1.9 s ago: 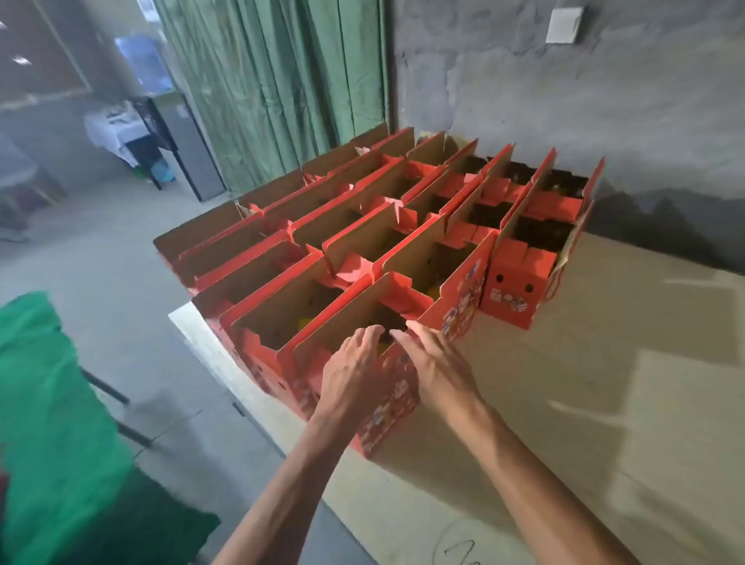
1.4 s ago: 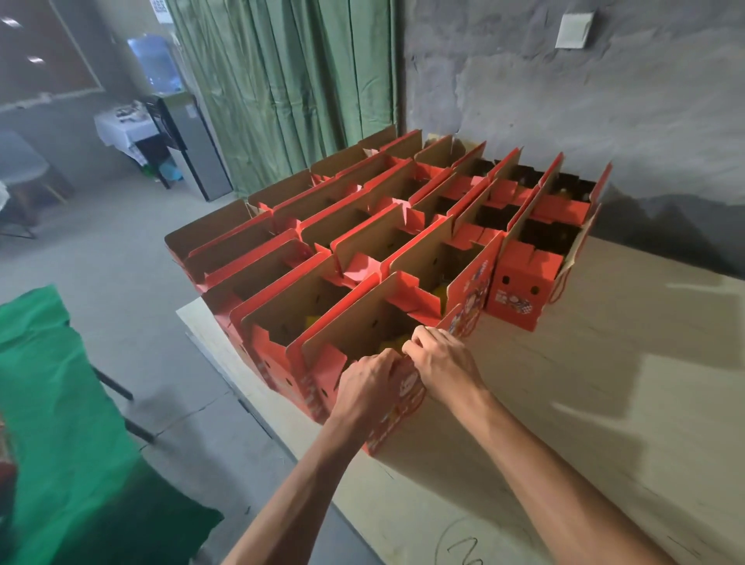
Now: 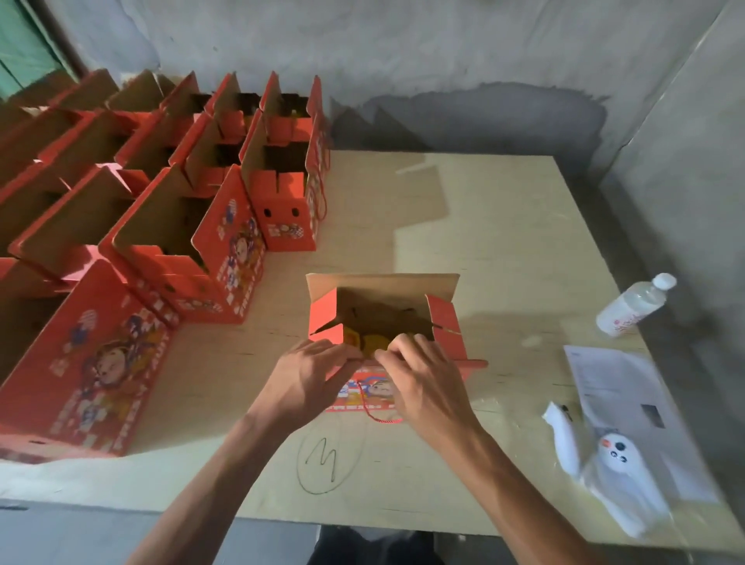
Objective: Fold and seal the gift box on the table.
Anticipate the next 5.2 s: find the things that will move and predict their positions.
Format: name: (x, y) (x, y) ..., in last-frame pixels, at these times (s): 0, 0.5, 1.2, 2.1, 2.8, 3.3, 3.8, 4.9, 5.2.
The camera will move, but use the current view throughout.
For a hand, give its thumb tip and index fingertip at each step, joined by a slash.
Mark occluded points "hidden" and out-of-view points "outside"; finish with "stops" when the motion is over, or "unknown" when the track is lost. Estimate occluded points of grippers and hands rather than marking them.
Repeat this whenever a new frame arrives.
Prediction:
red cardboard fruit gift box: (382, 340) (384, 349) (386, 354) (389, 357) (392, 360) (392, 363) stops
left hand: (359, 363)/(360, 358) (342, 325)/(348, 303) (335, 348)/(347, 344) (342, 340)/(349, 325) (335, 323)/(292, 292) (367, 337)/(342, 311) (358, 332)/(346, 305) (338, 339)/(350, 325) (341, 344)/(348, 325)
right hand: (403, 378)/(387, 359) (417, 326)/(431, 290) (440, 350)/(434, 332) (436, 322)/(449, 305) (432, 312)/(464, 305) (424, 326)/(442, 309) (416, 331)/(432, 307) (432, 335)/(429, 327) (431, 341)/(429, 321)

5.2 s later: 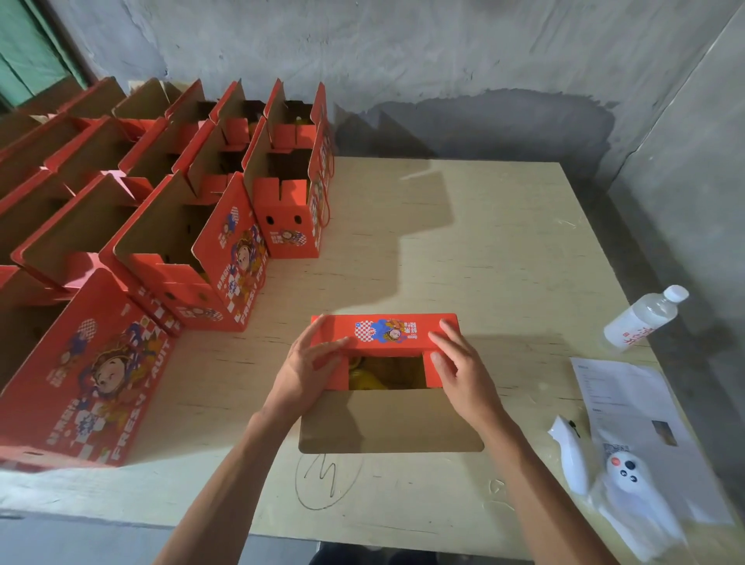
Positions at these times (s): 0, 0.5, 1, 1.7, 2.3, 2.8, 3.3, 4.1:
left hand: (341, 357)/(349, 337) (355, 370)/(329, 323) (330, 361)/(329, 332) (334, 398)/(329, 361) (349, 357)/(348, 345) (368, 344)/(364, 355) (376, 343)/(369, 346) (336, 341)/(329, 337)
right hand: (434, 355)/(432, 333) (421, 368)/(433, 333) (445, 363)/(436, 337) (457, 399)/(444, 371) (435, 357)/(440, 341) (415, 341)/(422, 351) (413, 341)/(424, 348) (434, 339)/(447, 328)

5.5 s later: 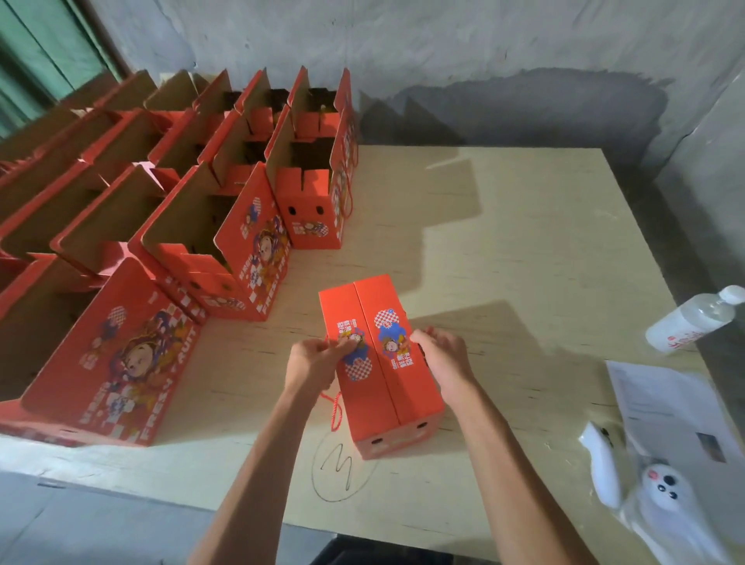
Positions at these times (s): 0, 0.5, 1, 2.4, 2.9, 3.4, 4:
red cardboard fruit gift box: (380, 363) (381, 373) (402, 349) (556, 206) (579, 180) (586, 184) (585, 183)
left hand: (357, 337)/(341, 365) (349, 296)/(354, 315) (384, 225)/(384, 250) (576, 184)/(557, 149) (594, 168)/(588, 148) (604, 165)/(605, 150) (514, 154)/(517, 138)
right hand: (410, 337)/(418, 353) (363, 283)/(351, 321) (400, 230)/(383, 255) (590, 94)/(579, 104) (615, 87)/(605, 99) (609, 110)/(615, 124) (518, 124)/(520, 132)

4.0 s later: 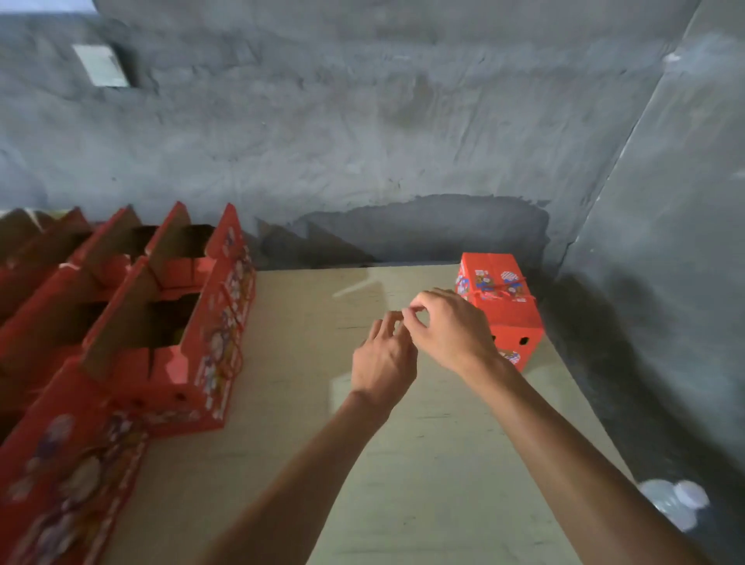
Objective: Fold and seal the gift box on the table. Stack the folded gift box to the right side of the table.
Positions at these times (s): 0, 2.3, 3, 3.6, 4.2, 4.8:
red cardboard fruit gift box: (64, 478) (89, 520) (168, 524) (328, 551) (332, 542) (338, 546)
left hand: (410, 337)/(411, 314) outside outside outside outside outside
right hand: (407, 308)/(412, 312) outside outside outside outside outside

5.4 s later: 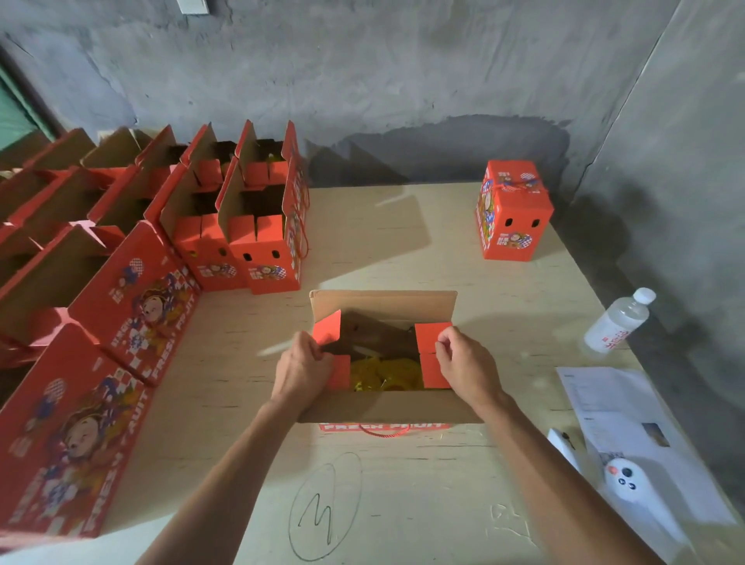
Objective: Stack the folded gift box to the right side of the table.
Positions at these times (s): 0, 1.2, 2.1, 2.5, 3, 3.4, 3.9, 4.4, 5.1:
red cardboard fruit gift box: (384, 365) (386, 382) stops
left hand: (326, 355)/(315, 356) (359, 325)/(324, 318) (352, 350)/(338, 322) (328, 356)/(333, 340) (324, 359)/(324, 350) (317, 364)/(324, 353) (330, 375)/(319, 358) (354, 362)/(334, 341) (316, 387)/(313, 349)
right hand: (442, 343)/(445, 347) (421, 318)/(443, 317) (422, 353)/(439, 329) (440, 356)/(444, 335) (448, 356)/(456, 356) (470, 380)/(454, 353) (468, 385)/(455, 354) (446, 381)/(450, 353) (453, 385)/(442, 377)

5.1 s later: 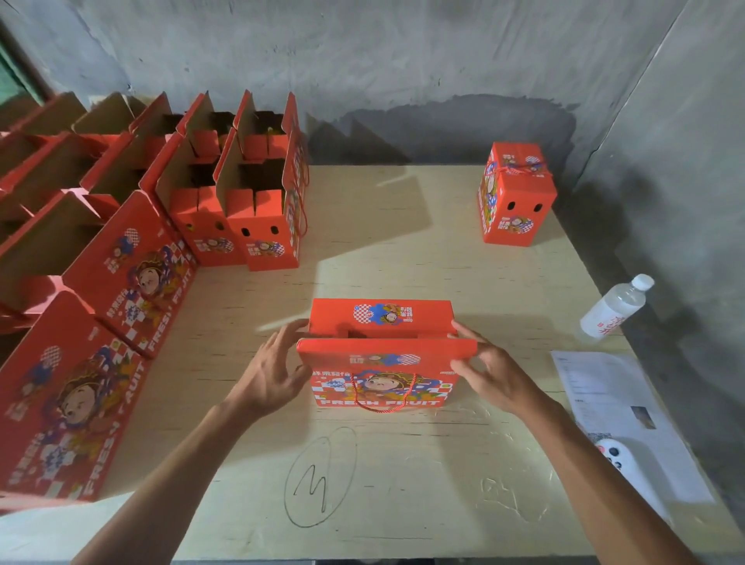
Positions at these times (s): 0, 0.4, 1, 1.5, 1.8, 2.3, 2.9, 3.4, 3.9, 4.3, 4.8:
left hand: (315, 361)/(313, 323) (350, 349)/(328, 304) (383, 371)/(358, 327) (383, 371)/(358, 327) (357, 323)/(355, 329) (368, 325)/(367, 328) (336, 326)/(334, 328) (327, 323)/(332, 327) (325, 323)/(331, 342) (339, 322)/(333, 337) (335, 330)/(333, 337)
right hand: (450, 363)/(440, 355) (440, 335)/(457, 308) (435, 337)/(442, 328) (430, 326)/(437, 329) (427, 323)/(436, 333) (412, 326)/(424, 337) (435, 318)/(452, 307) (440, 316)/(450, 309) (448, 326)/(446, 343) (439, 324)/(437, 339) (449, 322)/(451, 319)

